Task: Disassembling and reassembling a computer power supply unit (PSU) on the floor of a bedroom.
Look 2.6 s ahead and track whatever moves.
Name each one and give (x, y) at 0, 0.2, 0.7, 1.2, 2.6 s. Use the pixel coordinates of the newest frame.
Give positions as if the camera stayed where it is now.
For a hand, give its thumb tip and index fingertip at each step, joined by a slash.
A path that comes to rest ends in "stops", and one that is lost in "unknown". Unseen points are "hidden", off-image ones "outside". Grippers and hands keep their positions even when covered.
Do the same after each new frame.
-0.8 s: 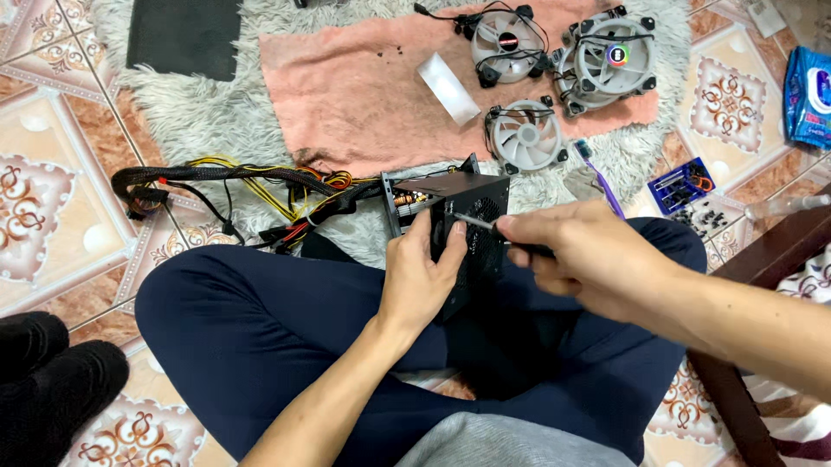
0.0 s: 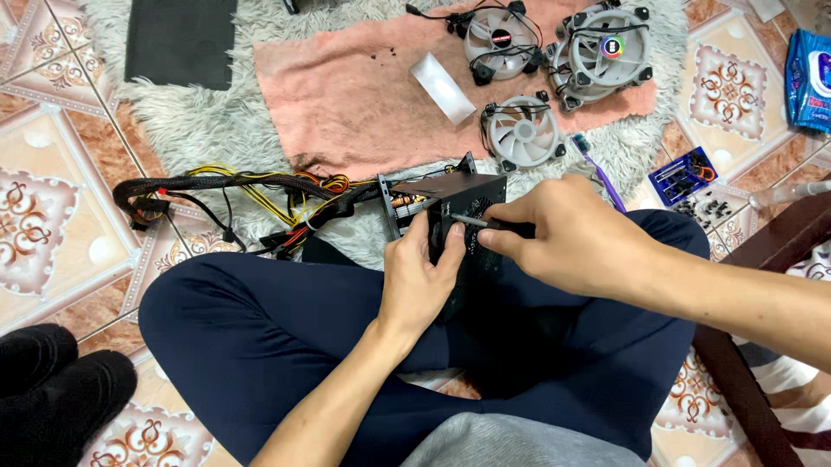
black power supply unit with cables: (465, 240) (462, 238) (450, 224) (452, 207) (448, 206)
black-handled screwdriver: (504, 227) (509, 212) (433, 107) (414, 121) (414, 121)
left hand: (457, 229)/(450, 229) (444, 216)/(444, 228) (405, 193)/(415, 191) (406, 173)/(401, 169) (397, 178)/(399, 193)
right hand: (483, 235)/(486, 230) (488, 223)/(488, 209) (439, 119)/(425, 96) (521, 169)/(499, 175) (494, 197)/(494, 173)

